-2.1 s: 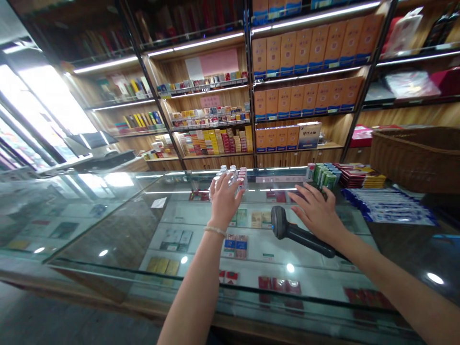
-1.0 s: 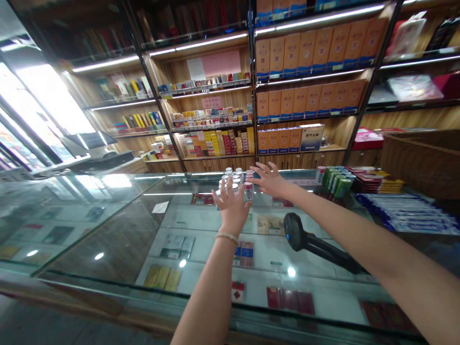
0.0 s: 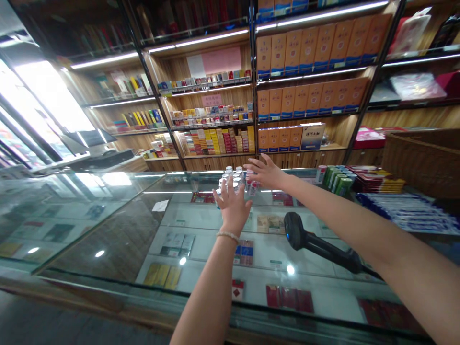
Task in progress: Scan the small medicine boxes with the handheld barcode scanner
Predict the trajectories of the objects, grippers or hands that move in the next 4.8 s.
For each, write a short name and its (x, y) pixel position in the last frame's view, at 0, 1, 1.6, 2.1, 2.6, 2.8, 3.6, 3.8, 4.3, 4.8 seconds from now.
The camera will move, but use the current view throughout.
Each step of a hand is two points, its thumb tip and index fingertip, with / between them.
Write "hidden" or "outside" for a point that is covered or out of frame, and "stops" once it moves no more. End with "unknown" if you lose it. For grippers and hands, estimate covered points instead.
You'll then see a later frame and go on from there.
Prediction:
black handheld barcode scanner: (312, 241) (312, 241) (312, 241) (312, 241) (312, 241) (312, 241) (309, 232) (308, 232) (321, 204) (309, 221)
small pink and white medicine box: (252, 182) (286, 185) (295, 195) (296, 199) (294, 198) (290, 195) (281, 193) (278, 192) (275, 191) (270, 189)
left hand: (249, 201)/(244, 186) (268, 201)/(265, 182) (282, 205)/(278, 189) (284, 205)/(280, 198) (283, 204)/(278, 199) (278, 202)/(274, 197) (270, 199)/(266, 195) (268, 199)/(264, 194) (264, 197)/(261, 193) (260, 195)/(257, 192)
right hand: (257, 181)/(249, 180) (294, 188)/(295, 181) (299, 197)/(302, 194) (300, 200)/(302, 198) (301, 200)/(299, 189) (298, 215)/(300, 192) (299, 245)/(299, 223) (306, 241)/(302, 223) (318, 215)/(315, 200) (301, 235)/(292, 224)

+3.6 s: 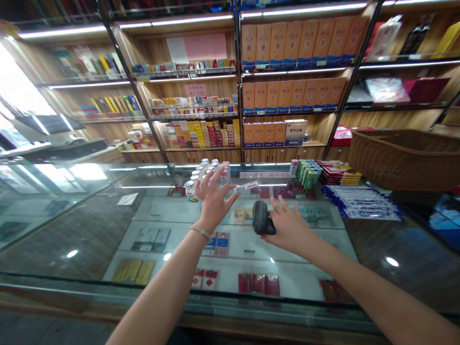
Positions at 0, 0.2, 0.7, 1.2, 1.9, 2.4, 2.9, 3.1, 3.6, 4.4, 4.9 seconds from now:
black handheld barcode scanner: (272, 224) (272, 224) (283, 197) (267, 213) (265, 216) (265, 212) (269, 206) (267, 208) (263, 220) (263, 224) (265, 225)
small pink and white medicine box: (247, 187) (245, 185) (241, 185) (237, 182) (237, 184) (237, 182) (238, 182) (239, 182) stops
left hand: (238, 193)/(235, 189) (236, 193)/(233, 188) (233, 191)/(230, 187) stops
right hand: (262, 237)/(265, 216) (269, 233)/(268, 216) (279, 207)/(280, 194) (259, 227)/(254, 217) (258, 232)/(255, 223) (257, 227)/(258, 205) (270, 221)/(269, 197) (269, 221)/(268, 204) (267, 229)/(264, 217) (266, 233)/(263, 220) (260, 237)/(263, 217)

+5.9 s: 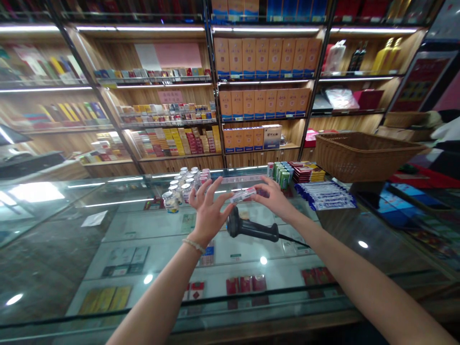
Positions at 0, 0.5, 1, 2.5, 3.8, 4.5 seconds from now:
small pink and white medicine box: (244, 195) (249, 196) (251, 201) (270, 182) (273, 177) (270, 169)
left hand: (234, 202)/(232, 197) (244, 208)/(240, 196) (244, 208)/(243, 206) (270, 186)/(266, 185) (271, 181)/(268, 181) (270, 175)/(267, 175)
right hand: (250, 197)/(251, 190) (256, 193)/(254, 185) (256, 200)/(251, 190) (276, 174)/(272, 173) (279, 180)/(278, 167) (280, 176)/(284, 163)

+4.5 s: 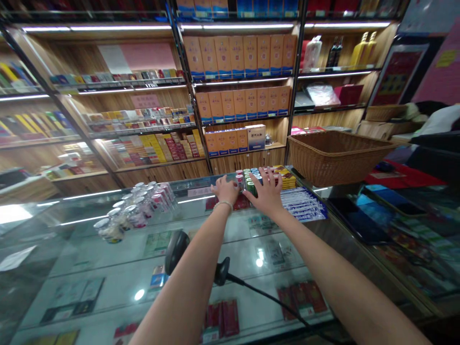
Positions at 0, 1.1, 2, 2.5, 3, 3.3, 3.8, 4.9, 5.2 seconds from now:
left hand: (239, 187)/(237, 186) (240, 185)/(238, 184) (237, 189)/(226, 171) (226, 183)/(219, 163) (198, 187)/(194, 164) (177, 201)/(176, 180) (166, 220)/(166, 201) (153, 224)/(151, 206) (147, 224)/(145, 207)
right hand: (245, 191)/(249, 175) (244, 189)/(250, 174) (242, 190)/(247, 171) (236, 190)/(239, 172) (219, 192)/(223, 172) (214, 200)/(218, 179) unknown

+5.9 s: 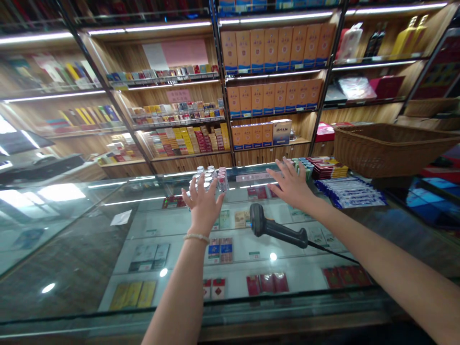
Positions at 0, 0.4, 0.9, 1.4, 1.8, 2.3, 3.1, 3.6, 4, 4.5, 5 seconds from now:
small pink and white medicine box: (222, 179) (222, 179) (222, 179) (222, 179) (222, 179) (227, 180) (243, 180) (254, 185) (260, 186) (258, 193) (258, 193)
left hand: (221, 194)/(217, 180) (222, 197)/(218, 183) (223, 197)/(219, 183) (224, 200)/(219, 185) (226, 200)/(220, 186) (227, 200)/(221, 186) (233, 197)/(229, 183) (243, 198)/(241, 183) (250, 200)/(247, 186) (251, 199)/(247, 193) (251, 201)/(247, 194)
right hand: (269, 184)/(267, 171) (253, 182)/(252, 172) (231, 183)/(226, 173) (230, 184)/(217, 177) (226, 180)/(217, 180) (231, 184)/(225, 182) (248, 180)/(245, 174) (261, 186)/(262, 178) (266, 185)/(268, 183) (266, 189)/(268, 189) (265, 189)/(267, 189)

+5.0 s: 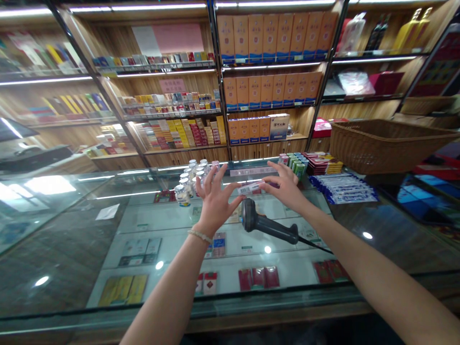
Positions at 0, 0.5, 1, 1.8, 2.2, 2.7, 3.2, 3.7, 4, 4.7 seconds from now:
black handheld barcode scanner: (263, 223) (263, 223) (263, 223) (260, 220) (269, 199) (279, 196) (270, 213) (270, 213) (269, 212) (267, 211)
small pink and white medicine box: (250, 189) (247, 189) (243, 186) (242, 187) stops
left hand: (243, 196)/(239, 189) (239, 194)/(237, 189) (234, 191)/(232, 187) stops
right hand: (257, 184)/(259, 185) (255, 185)/(257, 186) (252, 225)/(259, 194) (263, 228)/(262, 216) (268, 208)/(270, 195) (269, 209)/(268, 204) (263, 229)/(259, 220) (263, 229)/(261, 222) (263, 227)/(261, 217) (271, 220)/(268, 207)

